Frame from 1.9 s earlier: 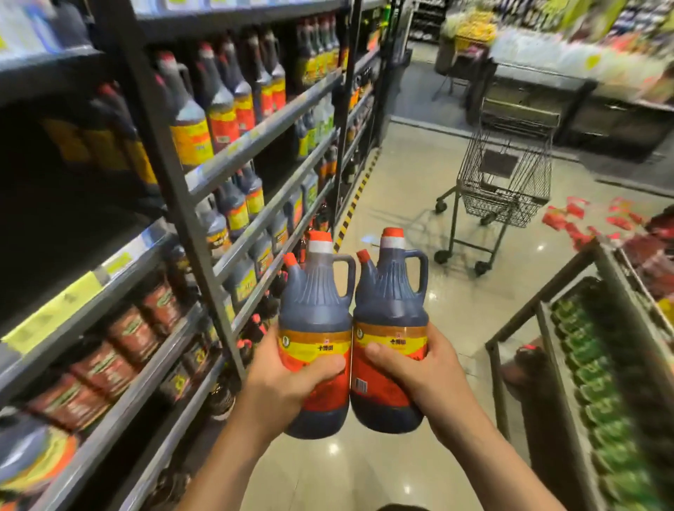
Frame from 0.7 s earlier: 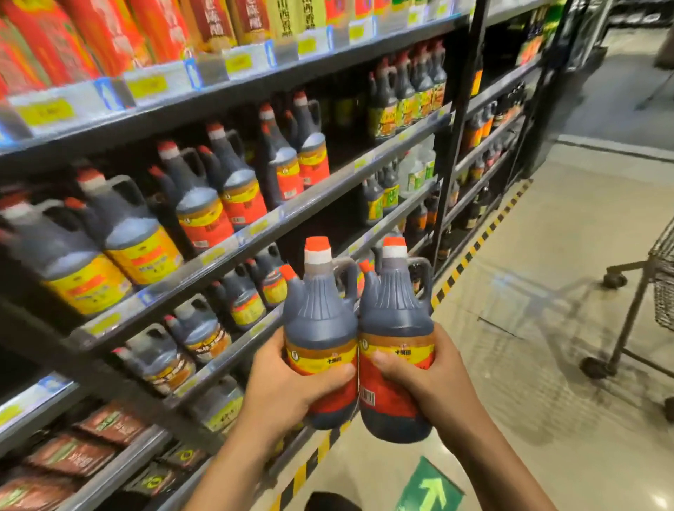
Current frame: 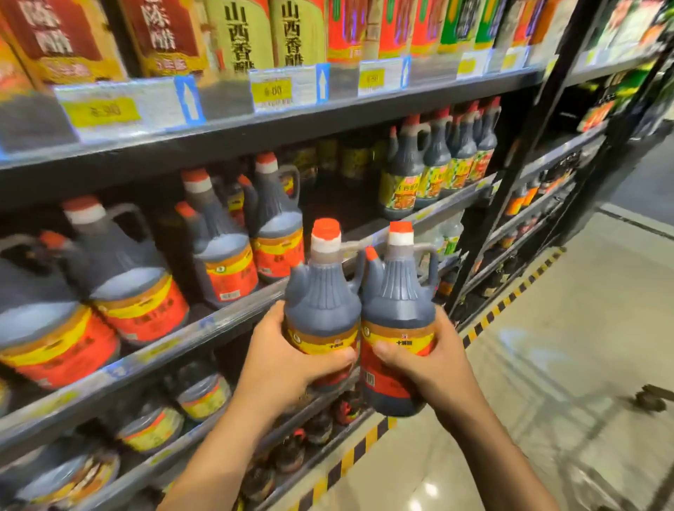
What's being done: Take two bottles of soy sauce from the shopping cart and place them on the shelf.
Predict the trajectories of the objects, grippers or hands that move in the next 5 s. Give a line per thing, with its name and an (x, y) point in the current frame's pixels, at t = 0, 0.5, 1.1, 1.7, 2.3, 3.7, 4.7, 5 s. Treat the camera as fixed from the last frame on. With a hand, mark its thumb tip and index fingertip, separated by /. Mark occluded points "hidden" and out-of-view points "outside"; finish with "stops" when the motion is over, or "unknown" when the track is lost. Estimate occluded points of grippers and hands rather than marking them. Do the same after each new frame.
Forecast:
dark soy sauce jug with red and yellow label: (322, 311) (337, 222) (348, 205) (331, 204) (328, 203) hidden hidden hidden
dark soy sauce jug with red and yellow label: (397, 321) (407, 198) (394, 174) (374, 186) (369, 187) hidden hidden hidden
left hand: (355, 356)/(322, 303) (365, 253)/(325, 210) (372, 220)/(332, 200) (352, 228)/(306, 209) (340, 315)/(307, 314) unknown
right hand: (377, 351)/(395, 304) (384, 245)/(401, 195) (376, 211)/(385, 174) (374, 223)/(376, 194) (363, 297)/(347, 279) unknown

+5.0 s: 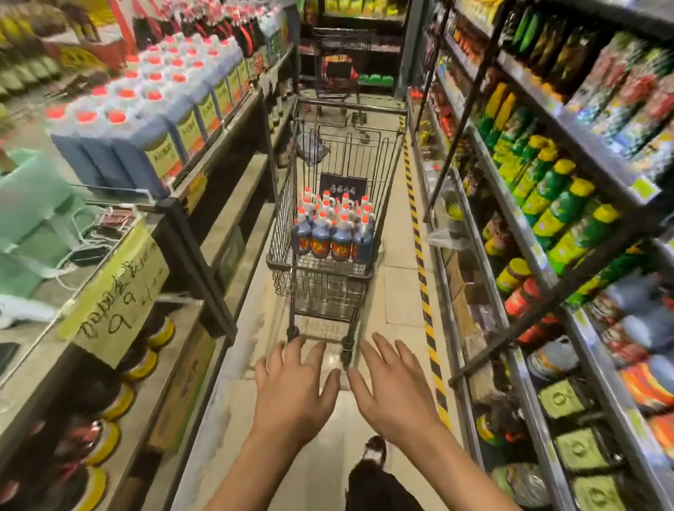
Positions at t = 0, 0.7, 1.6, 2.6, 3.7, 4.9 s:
dark jug with orange label and red cap: (320, 237) (320, 237) (323, 225) (316, 248) (326, 199) (565, 259)
dark jug with orange label and red cap: (342, 239) (342, 239) (341, 227) (338, 251) (355, 205) (600, 309)
left hand: (338, 369)/(323, 344) (347, 242)/(336, 234) (320, 232)/(319, 223) (320, 254)/(314, 243) (330, 201)/(327, 211) (533, 289)/(565, 265)
right hand: (353, 359)/(364, 328) (360, 237)/(364, 229) (345, 226)/(343, 218) (331, 253)/(340, 245) (343, 208)/(354, 207) (558, 296)/(596, 320)

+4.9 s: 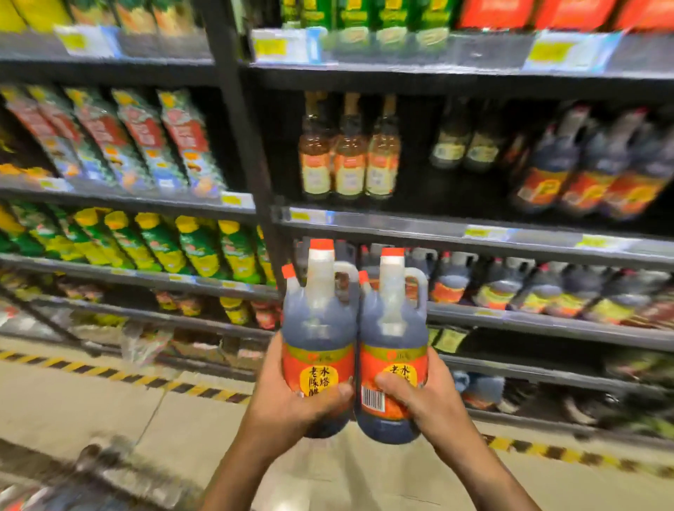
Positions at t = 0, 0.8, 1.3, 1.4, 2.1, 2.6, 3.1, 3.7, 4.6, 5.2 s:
dark jug with orange label and red cap: (318, 342) (482, 237) (549, 188) (576, 179) (567, 184) (581, 181) (576, 185) stops
dark jug with orange label and red cap: (392, 350) (553, 251) (622, 195) (648, 184) (638, 181) (639, 182) (633, 187) stops
left hand: (349, 400)/(316, 337) (495, 291)/(466, 237) (557, 232)/(527, 177) (579, 220)/(542, 169) (573, 223)/(551, 208) (579, 223)/(552, 195) (519, 296)/(492, 281) outside outside outside
right hand: (379, 392)/(385, 345) (519, 288)/(527, 262) (580, 233)/(602, 200) (594, 228)/(622, 190) (601, 218)/(607, 203) (608, 228)/(622, 210) (553, 286)/(534, 267) (339, 503)/(305, 450) outside outside

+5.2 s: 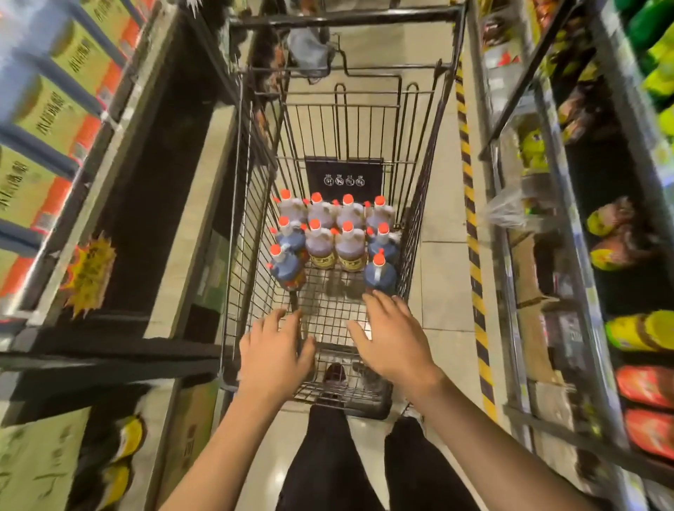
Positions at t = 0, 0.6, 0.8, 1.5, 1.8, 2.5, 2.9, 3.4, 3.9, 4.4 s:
dark jug with orange label and red cap: (286, 268) (285, 264) (288, 263) (316, 282) (320, 291) (314, 287) (331, 273) outside hidden hidden
dark jug with orange label and red cap: (380, 274) (380, 270) (376, 276) (350, 286) (357, 294) (357, 296) (390, 308) outside hidden hidden
left hand: (311, 335)/(297, 312) (287, 261)/(269, 245) (290, 250)/(284, 245) (322, 289)/(309, 265) (323, 306)/(310, 274) (314, 303)/(311, 281) (322, 308)/(329, 276) outside unknown
right hand: (351, 318)/(367, 293) (357, 266)/(380, 259) (366, 257)/(376, 257) (336, 294)/(351, 270) (340, 310)/(360, 280) (325, 306)/(350, 289) (351, 323)/(400, 297) outside unknown

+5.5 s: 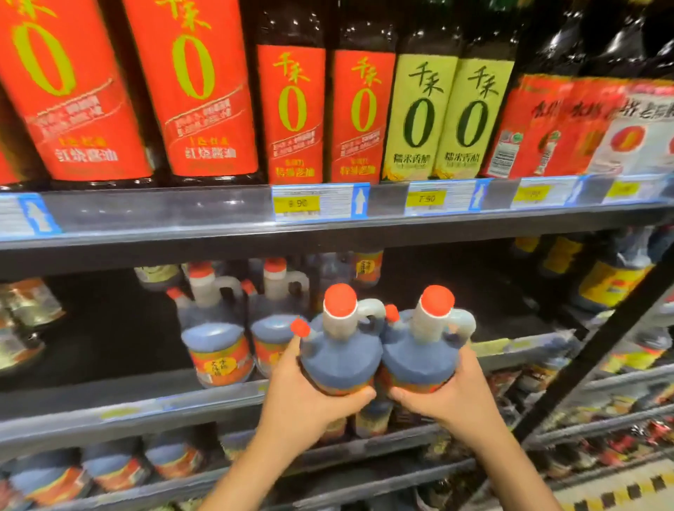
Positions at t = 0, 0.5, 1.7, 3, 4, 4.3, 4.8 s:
dark jug with orange label and red cap: (340, 348) (384, 296) (377, 287) hidden hidden hidden hidden
dark jug with orange label and red cap: (420, 346) (448, 302) (440, 300) hidden hidden hidden hidden
left hand: (375, 391)/(337, 341) (410, 326)/(386, 310) (392, 303)/(367, 312) unknown
right hand: (395, 392)/(419, 328) (432, 337)/(447, 285) (436, 330)/(457, 291) unknown

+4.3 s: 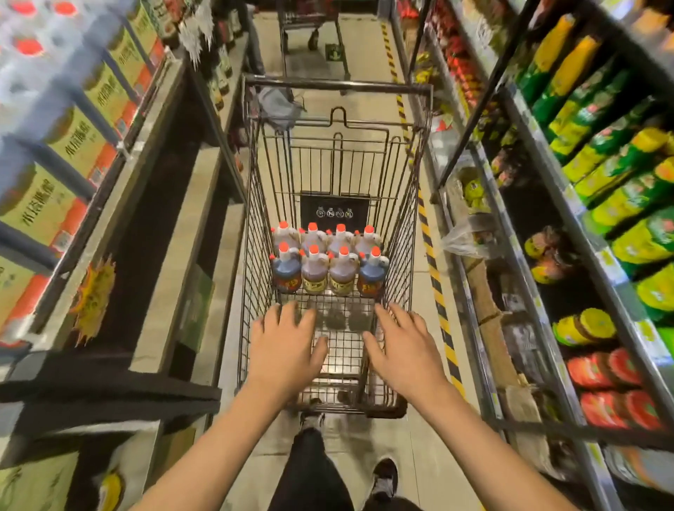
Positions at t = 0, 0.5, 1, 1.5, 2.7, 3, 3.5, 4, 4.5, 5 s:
dark jug with orange label and red cap: (286, 269) (286, 269) (289, 271) (296, 293) (306, 303) (306, 293) (303, 230) (355, 200) (665, 448) hidden
dark jug with orange label and red cap: (371, 274) (371, 274) (366, 273) (357, 292) (338, 304) (339, 296) (347, 236) (434, 223) outside hidden
left hand: (323, 340)/(307, 317) (295, 276)/(286, 266) (289, 263)/(286, 252) (301, 283)/(297, 282) (309, 317)/(305, 286) (315, 300)/(307, 277) (308, 240)/(300, 202) (359, 205)/(352, 151) outside unknown
right hand: (366, 332)/(378, 303) (356, 275)/(367, 266) (368, 268)/(372, 257) (359, 285)/(358, 279) (328, 319)/(341, 291) (326, 307)/(343, 285) (328, 244)/(353, 218) (402, 228)/(454, 182) outside unknown

